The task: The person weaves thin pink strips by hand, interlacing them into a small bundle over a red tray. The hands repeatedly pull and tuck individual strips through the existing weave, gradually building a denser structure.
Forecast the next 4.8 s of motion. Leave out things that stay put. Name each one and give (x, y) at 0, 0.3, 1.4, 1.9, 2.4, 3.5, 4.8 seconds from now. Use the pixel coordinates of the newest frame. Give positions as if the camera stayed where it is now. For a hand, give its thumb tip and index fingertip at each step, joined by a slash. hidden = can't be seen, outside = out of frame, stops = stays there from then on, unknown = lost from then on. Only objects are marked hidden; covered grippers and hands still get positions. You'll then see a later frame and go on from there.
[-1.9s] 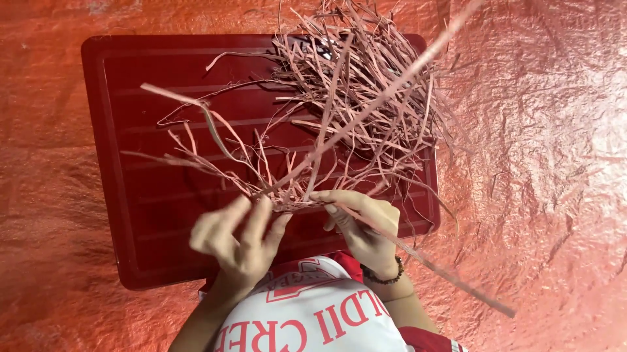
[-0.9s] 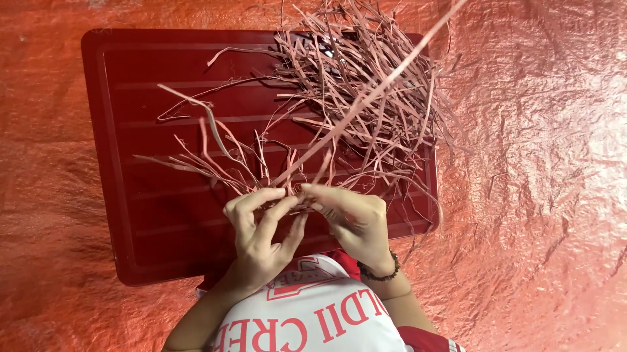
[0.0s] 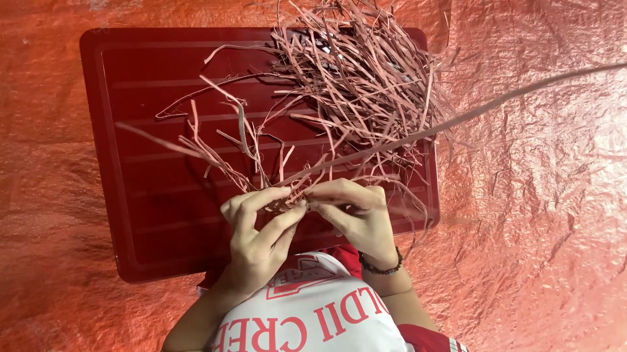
left hand: (300, 210)/(304, 205) (300, 209)/(306, 203) (296, 207)/(297, 198) (284, 204)/(283, 199) (293, 218)/(291, 213) (295, 208)/(296, 206) (301, 207)/(272, 171)
right hand: (313, 202)/(308, 194) (313, 205)/(308, 196) (313, 195)/(321, 183) (304, 200)/(300, 199) (315, 215)/(306, 200) (311, 211)/(304, 206) (319, 205)/(296, 191)

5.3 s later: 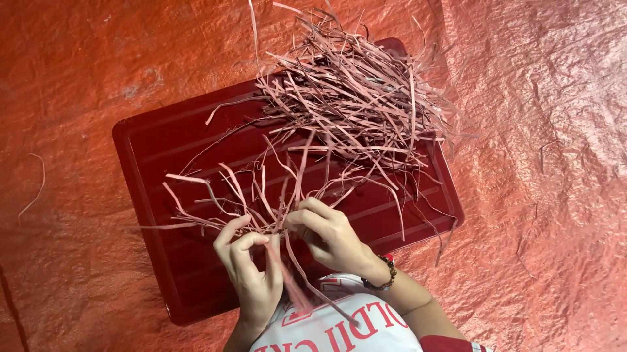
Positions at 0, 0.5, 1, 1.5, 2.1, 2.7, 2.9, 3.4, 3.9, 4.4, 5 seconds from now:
woven bundle of pink strips: (272, 219) (274, 216) (273, 221) (277, 220) (274, 223) (268, 230) (277, 227) (265, 227) (258, 221) (258, 231) (256, 233)
left hand: (274, 237)/(265, 240) (298, 238)/(283, 220) (281, 230)/(275, 224) (285, 235)/(282, 225) (284, 236)/(281, 233) (272, 264)/(277, 248) (276, 233)/(273, 215) (270, 237)/(268, 231) (284, 238)/(290, 236) (277, 256)/(248, 243) (259, 244)/(275, 239)
right hand: (310, 228)/(288, 222) (297, 227)/(290, 220) (290, 232)/(299, 217) (306, 243)/(295, 229) (288, 237)/(285, 230) (295, 246)/(285, 238) (292, 244)/(281, 247) (283, 238)/(280, 237) (284, 237)/(280, 228) (276, 234)/(276, 228) (274, 239)/(274, 236)

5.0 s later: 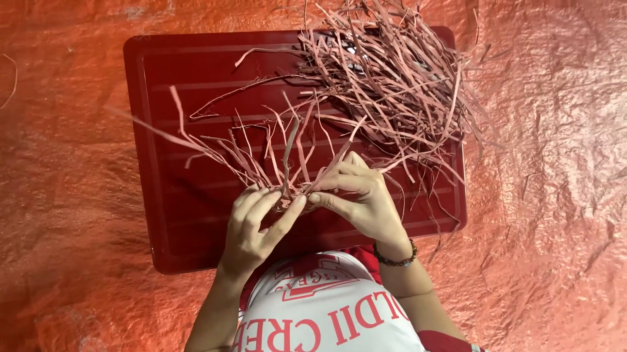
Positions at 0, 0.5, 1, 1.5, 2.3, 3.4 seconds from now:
left hand: (282, 201)/(303, 198) (284, 209)/(302, 198) (280, 204)/(295, 199) (304, 205)/(289, 188) (301, 215)/(277, 189) (302, 214)/(297, 196)
right hand: (307, 198)/(309, 194) (308, 195)/(303, 189) (313, 194)/(307, 192) (309, 199)/(309, 193) (304, 216)/(301, 199) (315, 195)/(309, 194)

